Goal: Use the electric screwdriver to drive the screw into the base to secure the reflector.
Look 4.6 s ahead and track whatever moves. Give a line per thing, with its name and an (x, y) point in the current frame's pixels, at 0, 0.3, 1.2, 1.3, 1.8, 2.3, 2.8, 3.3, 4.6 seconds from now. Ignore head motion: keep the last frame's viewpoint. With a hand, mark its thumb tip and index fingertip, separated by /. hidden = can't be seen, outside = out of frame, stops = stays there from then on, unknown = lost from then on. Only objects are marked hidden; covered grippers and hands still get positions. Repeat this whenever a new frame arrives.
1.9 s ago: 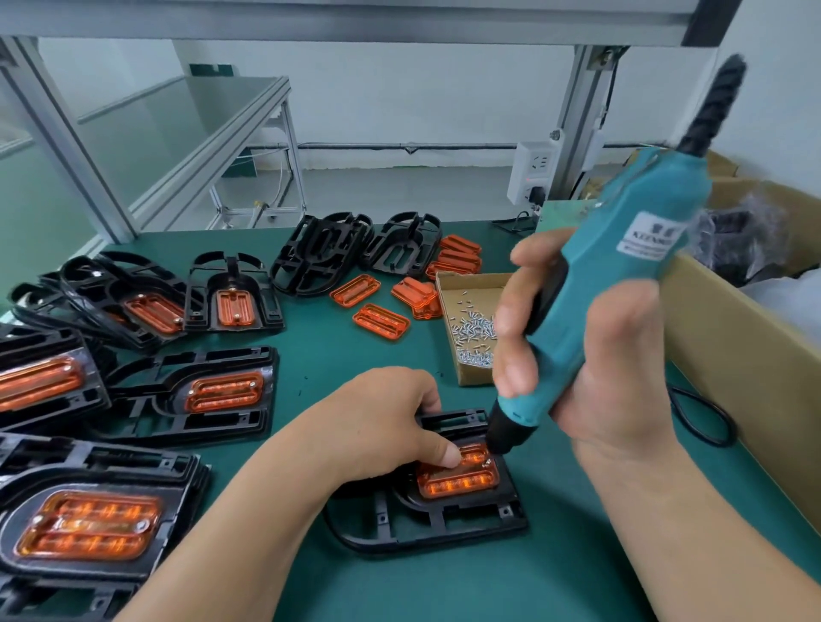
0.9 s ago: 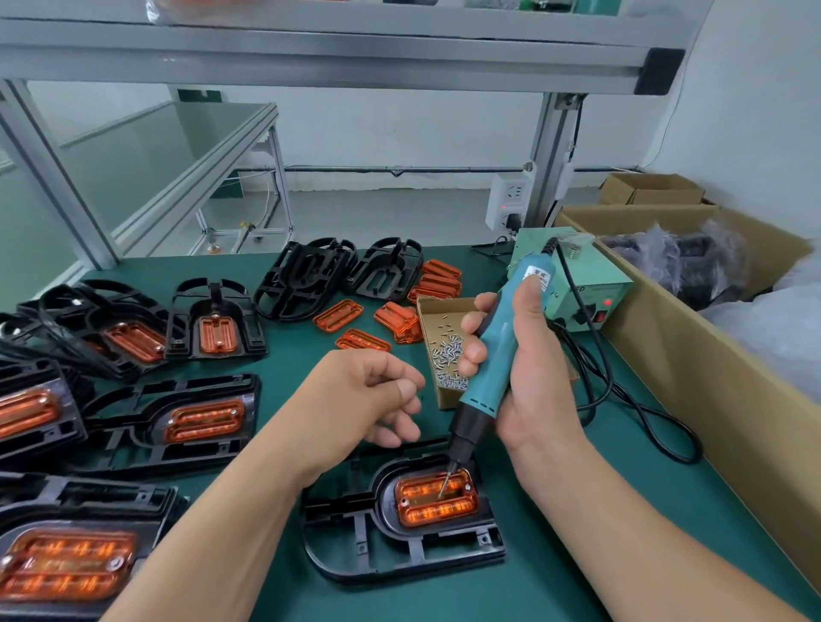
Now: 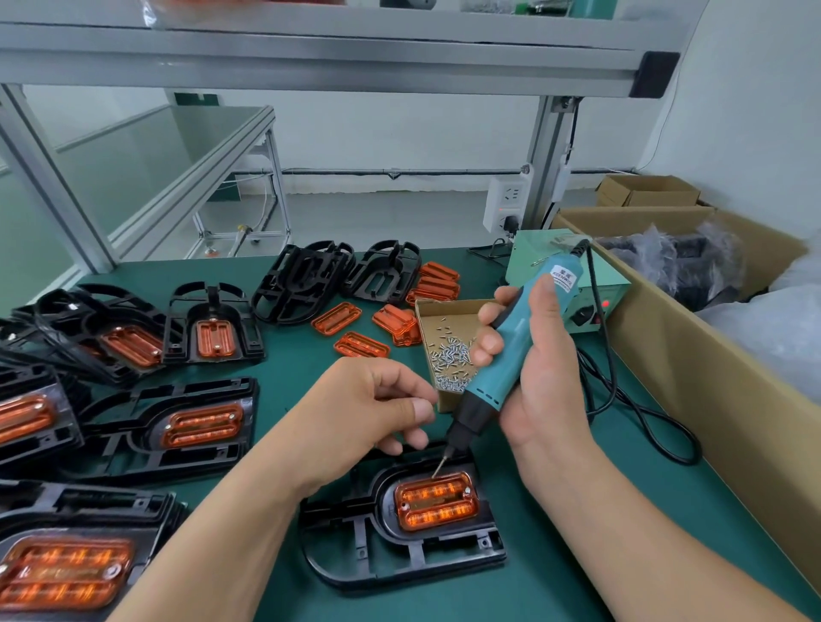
teal electric screwdriver: (516, 344) (540, 335) (553, 332) (551, 332) (543, 322) (554, 321) (546, 322) (539, 330) (490, 346)
left hand: (421, 408)/(430, 407) (421, 410)/(429, 406) (431, 423)/(437, 408) (431, 422)/(437, 408) (425, 417)/(442, 400) (431, 425)/(447, 394) (431, 414)/(448, 379) (412, 385)/(436, 377) (405, 465)/(411, 445)
right hand: (539, 278)/(498, 297) (580, 273)/(540, 288) (604, 267)/(560, 284) (599, 269)/(557, 284) (575, 263)/(544, 280) (558, 274)/(545, 274) (552, 270)/(541, 280) (556, 275)/(536, 288) (477, 310)/(456, 311)

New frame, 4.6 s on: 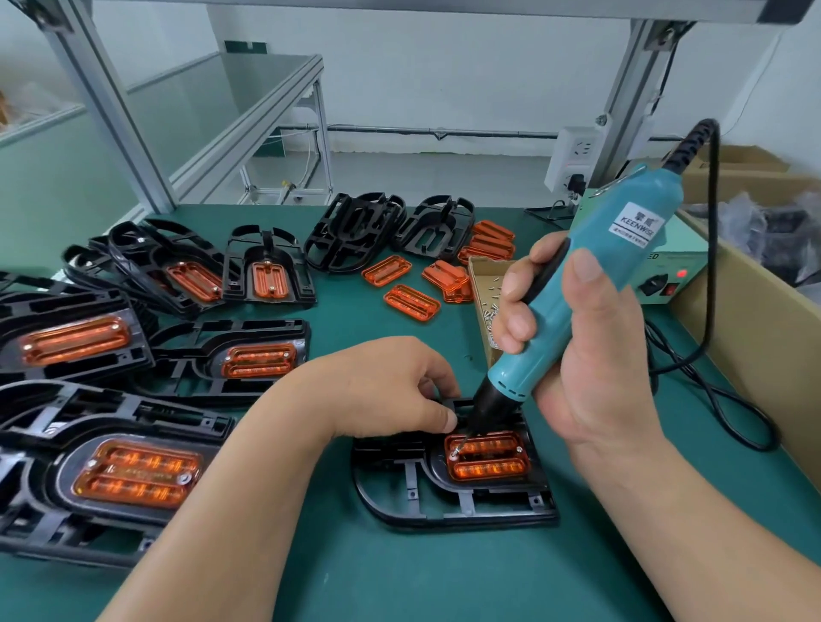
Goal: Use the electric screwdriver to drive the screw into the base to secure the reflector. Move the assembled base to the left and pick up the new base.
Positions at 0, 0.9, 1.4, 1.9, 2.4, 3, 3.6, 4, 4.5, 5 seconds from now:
teal electric screwdriver: (573, 295) (492, 286) (511, 292) (586, 285) (608, 292) (634, 288) (622, 287) (620, 288) (621, 287) (615, 290)
black base with fitted orange reflector: (452, 467) (452, 467) (452, 467) (452, 467) (458, 473) (339, 353) (223, 342) (205, 344) (205, 342) (217, 338)
left hand: (456, 417)/(462, 399) (454, 417)/(450, 424) (451, 407)/(468, 418) (463, 419)/(465, 403) (484, 540)/(487, 404) (378, 396)/(393, 276) (238, 379)/(321, 286) (238, 389)/(285, 285) (273, 363)/(280, 272) (384, 227)/(338, 228)
right hand: (568, 252)/(533, 257) (434, 289)/(425, 276) (478, 294)/(427, 256) (643, 213)/(566, 224) (661, 225)/(601, 239) (690, 231)/(634, 241) (673, 224)/(618, 238) (670, 223)/(614, 237) (672, 222)/(616, 237) (665, 224)/(609, 236)

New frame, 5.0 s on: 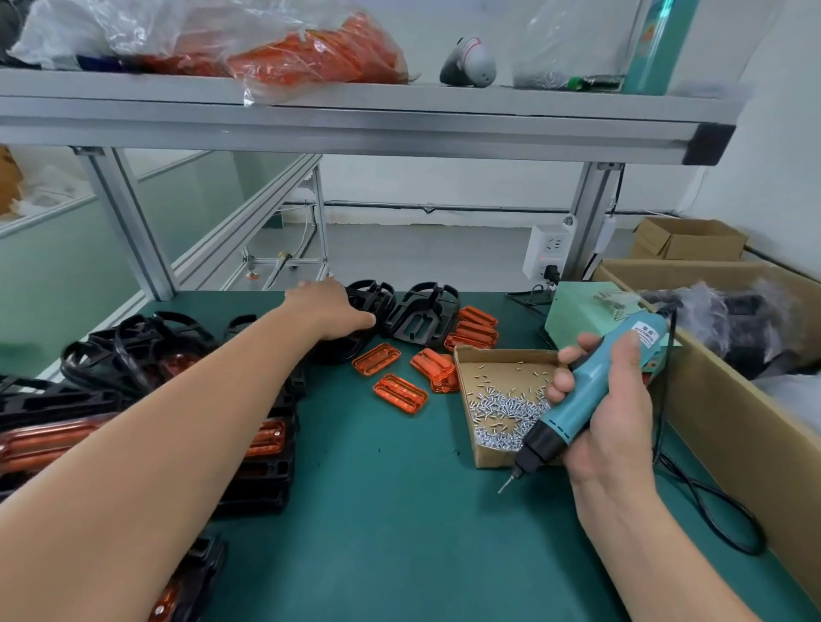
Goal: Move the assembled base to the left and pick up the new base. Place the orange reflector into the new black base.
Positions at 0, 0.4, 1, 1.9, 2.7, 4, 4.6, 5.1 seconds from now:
black plastic base: (346, 323) (347, 326) (391, 404) (427, 540) stops
orange reflector: (400, 394) (400, 394) (400, 394) (400, 394) (403, 393) (451, 458) (454, 500) (450, 500)
left hand: (375, 319)/(332, 319) (376, 324)/(340, 329) (411, 439)/(404, 393) outside/(403, 435) (395, 381)/(405, 369) (427, 447)/(454, 439) (432, 476)/(456, 484) (436, 477)/(457, 477)
right hand: (628, 332)/(580, 338) (626, 334)/(581, 339) (630, 332)/(585, 339) (624, 332)/(582, 341) (627, 333)/(584, 340) (607, 334)/(565, 344) stops

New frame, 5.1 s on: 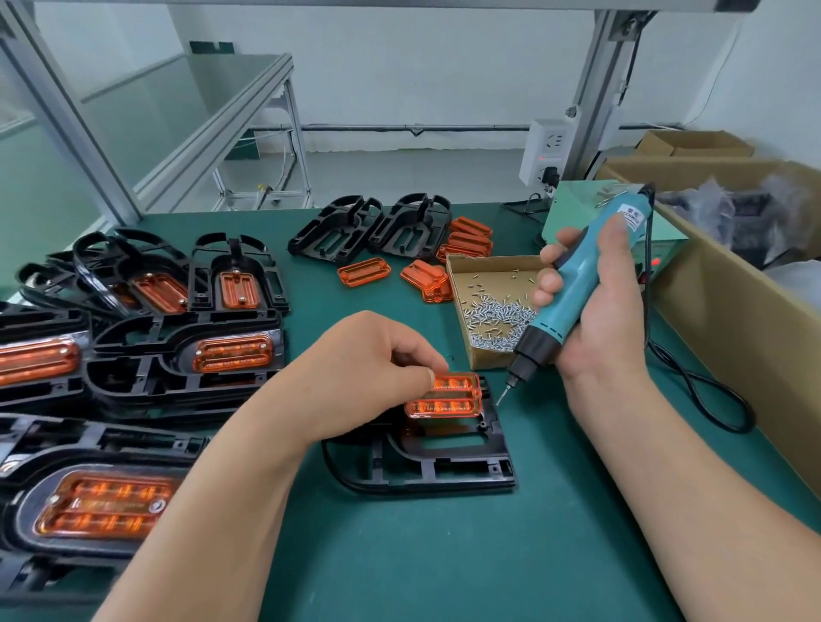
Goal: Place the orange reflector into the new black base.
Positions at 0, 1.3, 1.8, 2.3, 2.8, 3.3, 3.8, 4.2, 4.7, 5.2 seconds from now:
teal electric screwdriver: (579, 285) (570, 285) (574, 286) (577, 283) (578, 286) (579, 284) (579, 284) (578, 284) (579, 284) (607, 278)
black plastic base: (421, 440) (421, 440) (421, 440) (421, 440) (421, 440) (421, 440) (421, 440) (421, 440) (422, 450) (441, 479)
orange reflector: (444, 396) (454, 376) (445, 356) (444, 354) (444, 359) (456, 413) (449, 427) (454, 428) (455, 440) (476, 473)
left hand: (428, 375)/(450, 373) (423, 354)/(452, 351) (410, 360)/(464, 290) (415, 338)/(425, 331) (413, 352)/(421, 342) (453, 401)/(444, 388) (448, 419)/(466, 353) (457, 411)/(451, 358) (459, 432)/(448, 388) (487, 449)/(471, 415)
right hand: (608, 220)/(561, 240) (601, 218)/(550, 239) (605, 219)/(556, 239) (609, 216)/(560, 237) (611, 215)/(560, 235) (613, 215)/(562, 235) (613, 215)/(563, 236) (613, 217)/(561, 236) (612, 218)/(562, 237) (646, 219)/(598, 234)

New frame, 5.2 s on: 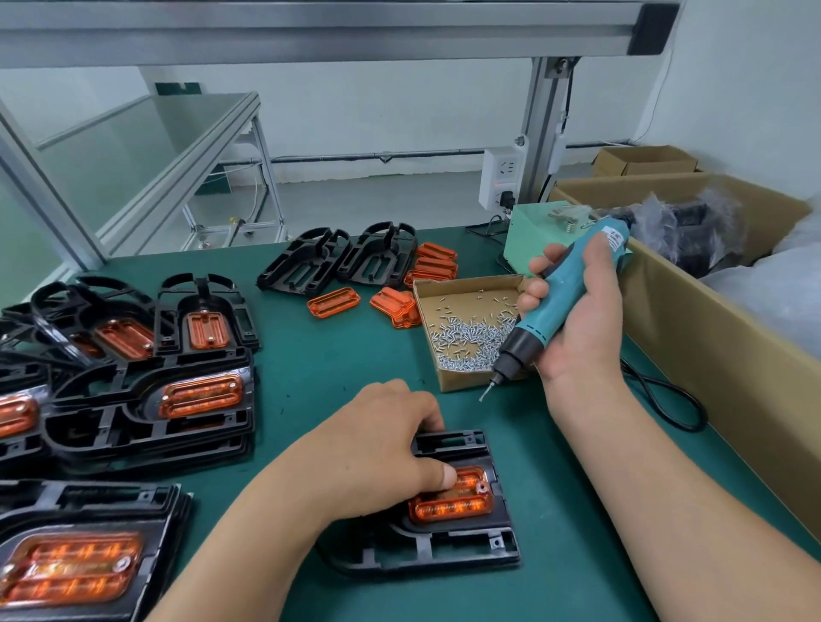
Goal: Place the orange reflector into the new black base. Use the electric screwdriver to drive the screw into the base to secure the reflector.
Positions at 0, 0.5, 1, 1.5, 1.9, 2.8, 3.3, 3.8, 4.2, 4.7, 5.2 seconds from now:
teal electric screwdriver: (559, 295) (579, 291) (572, 294) (572, 293) (570, 293) (554, 297) (556, 292) (563, 288) stops
left hand: (459, 470)/(442, 438) (441, 328)/(446, 330) (467, 356)/(461, 350) (470, 334)/(465, 341) (448, 330)/(442, 332) (420, 377)/(434, 373) (427, 378)/(438, 379) (447, 397)/(445, 390) (453, 392)/(454, 376) (447, 390)/(449, 376) (441, 387)/(443, 373)
right hand: (587, 239)/(547, 255) (616, 235)/(573, 249) (608, 236)/(565, 252) (606, 237)/(562, 251) (603, 235)/(561, 250) (578, 237)/(540, 252) (576, 237)/(551, 255) (591, 230)/(565, 246) (586, 230)/(560, 246) (592, 229)/(563, 245) (595, 230)/(566, 247)

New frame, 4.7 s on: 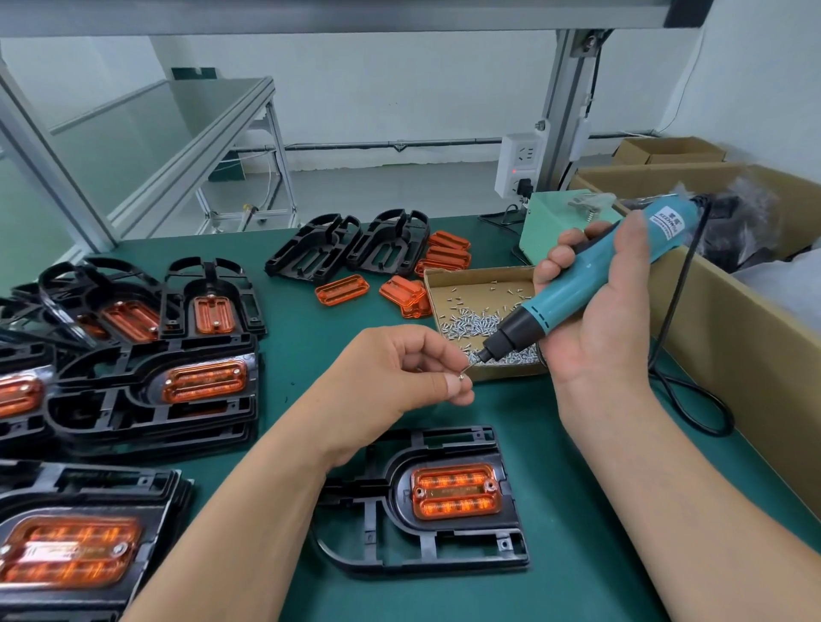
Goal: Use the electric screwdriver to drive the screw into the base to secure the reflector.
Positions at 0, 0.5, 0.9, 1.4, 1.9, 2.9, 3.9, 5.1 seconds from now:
teal electric screwdriver: (585, 276) (584, 275) (582, 270) (583, 270) (584, 273) (584, 276) (575, 284) (550, 294)
small silver screw: (462, 376) (459, 372) (457, 373) (459, 371) (461, 377) (461, 367) (472, 415) (487, 486)
left hand: (456, 384)/(459, 369) (450, 381)/(453, 366) (458, 384)/(456, 369) (458, 382)/(459, 369) (452, 386)/(460, 373) (456, 375)/(456, 357) (435, 383)/(446, 386) (455, 474)/(445, 428)
right hand: (618, 216)/(586, 234) (622, 218)/(590, 236) (620, 214)/(585, 230) (620, 212)/(587, 228) (606, 219)/(584, 231) (609, 221)/(586, 238) (585, 222)/(562, 240) (536, 264)/(495, 275)

